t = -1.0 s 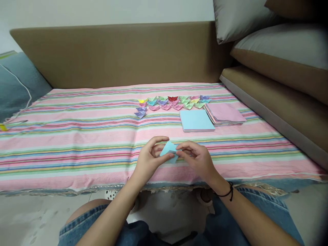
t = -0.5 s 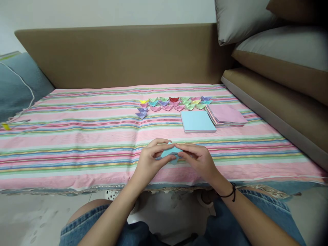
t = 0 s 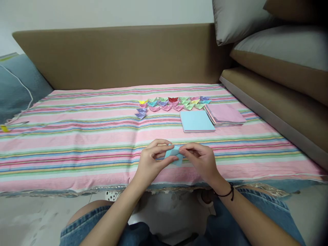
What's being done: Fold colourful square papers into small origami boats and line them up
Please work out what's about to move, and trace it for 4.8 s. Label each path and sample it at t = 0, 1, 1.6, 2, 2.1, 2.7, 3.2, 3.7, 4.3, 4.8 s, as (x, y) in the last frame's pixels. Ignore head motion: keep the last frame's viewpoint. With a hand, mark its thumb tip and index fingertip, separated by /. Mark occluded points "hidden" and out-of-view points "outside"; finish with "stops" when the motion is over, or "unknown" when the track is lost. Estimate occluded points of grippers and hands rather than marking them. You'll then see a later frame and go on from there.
light blue folded origami paper: (174, 154) (175, 158) (175, 160) (178, 161) (178, 161) (179, 161) stops
left hand: (177, 158)/(176, 148) (171, 150)/(171, 146) (172, 154)/(170, 150) (174, 155)/(172, 151) (174, 155)/(172, 151) (174, 155)/(173, 151) (176, 155)/(176, 152) stops
right hand: (180, 150)/(180, 153) (179, 154)/(177, 157) (176, 155)/(177, 155) (178, 152)/(179, 154) (178, 152)/(179, 154) (178, 154)/(183, 147) (178, 153)/(182, 147) (181, 148)/(179, 150) (179, 151)/(179, 156) (182, 148)/(181, 156)

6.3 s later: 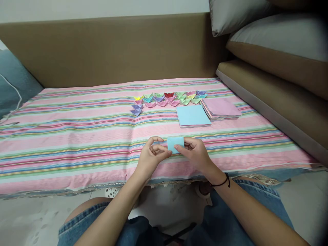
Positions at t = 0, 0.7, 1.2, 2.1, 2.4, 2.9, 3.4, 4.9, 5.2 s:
light blue folded origami paper: (175, 144) (172, 144) (168, 142) (170, 146) (170, 145) (170, 147) (170, 142) (165, 152) (166, 153)
left hand: (173, 151)/(162, 142) (173, 149)/(170, 152) (170, 146)/(165, 152) (171, 147)/(171, 149) (167, 147)/(166, 149) (169, 150)/(166, 153) (169, 149)/(168, 143) (166, 147)/(166, 145) (167, 148)/(166, 146)
right hand: (174, 145)/(180, 151) (173, 147)/(173, 151) (174, 144)/(175, 148) (174, 147)/(174, 151) (173, 147)/(174, 150) (175, 148)/(173, 150) (178, 144)/(174, 141) (172, 153)/(170, 154) (172, 152)/(172, 149)

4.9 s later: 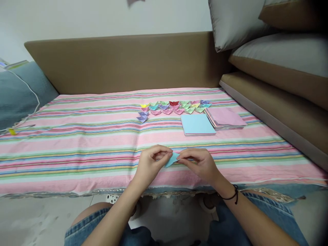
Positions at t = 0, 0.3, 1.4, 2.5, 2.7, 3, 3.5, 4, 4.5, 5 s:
light blue folded origami paper: (172, 159) (172, 160) (175, 158) (178, 160) (177, 160) (175, 157) (175, 156) (174, 152) (178, 158) (180, 161)
left hand: (173, 154)/(172, 152) (173, 155)/(172, 153) (176, 154)/(174, 154) (178, 154)/(176, 156) (177, 154)/(173, 151) (174, 153)/(169, 149) (173, 153)/(166, 149) (171, 150)/(163, 150) (178, 154)/(169, 149) (181, 158)/(171, 150)
right hand: (179, 160)/(177, 161) (178, 159)/(178, 156) (180, 151)/(179, 156) (182, 151)/(183, 160) (182, 151)/(181, 159) (176, 156)/(178, 165) (173, 159)/(175, 166) (172, 162)/(173, 164) (177, 156)/(181, 165) (182, 150)/(185, 161)

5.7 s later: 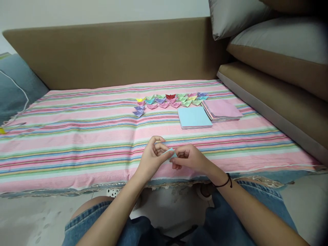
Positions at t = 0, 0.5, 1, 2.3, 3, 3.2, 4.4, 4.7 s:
light blue folded origami paper: (172, 153) (174, 147) (173, 150) (171, 160) (174, 149) (175, 148) (174, 147) (174, 144)
left hand: (174, 150)/(164, 143) (176, 152)/(165, 140) (176, 153)/(168, 143) (173, 153)/(169, 162) (177, 154)/(174, 145) (176, 153)/(175, 143) (173, 150)/(173, 141) (175, 150)/(176, 140)
right hand: (171, 161)/(175, 165) (175, 153)/(181, 160) (174, 155)/(183, 162) (175, 161)/(177, 170) (176, 149)/(176, 144) (177, 148)/(181, 137) (176, 149)/(174, 142) (176, 149)/(174, 141)

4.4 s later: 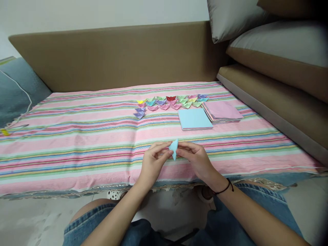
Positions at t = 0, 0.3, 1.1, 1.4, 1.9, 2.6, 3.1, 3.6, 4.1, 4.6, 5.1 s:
left hand: (174, 152)/(174, 143) (176, 152)/(177, 141) (172, 152)/(176, 146) (170, 153)/(173, 145) (173, 155)/(175, 147) (173, 153)/(174, 143) (175, 153)/(174, 143) (173, 150)/(165, 148) (173, 150)/(163, 147) (173, 151)/(163, 146) (169, 146)/(167, 141)
right hand: (177, 151)/(175, 144) (177, 150)/(175, 143) (175, 152)/(172, 145) (176, 151)/(172, 146) (177, 149)/(176, 146) (179, 147)/(176, 144) (183, 147)/(176, 147) (176, 151)/(174, 148) (176, 147)/(172, 149) (176, 149)/(174, 151) (178, 145)/(175, 146)

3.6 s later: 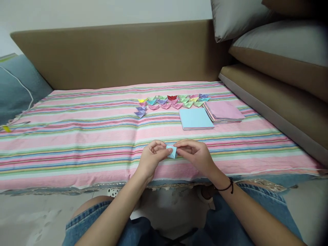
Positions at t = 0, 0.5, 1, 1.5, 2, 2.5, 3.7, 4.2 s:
light blue folded origami paper: (172, 151) (171, 152) (172, 153) (171, 147) (174, 146) (173, 148) (177, 155) (177, 155)
left hand: (173, 149)/(166, 147) (173, 149)/(163, 146) (174, 150)/(164, 145) (169, 145)/(168, 140) (176, 151)/(176, 143) (171, 145)/(175, 148) (178, 155)/(176, 149) (178, 154)/(177, 149)

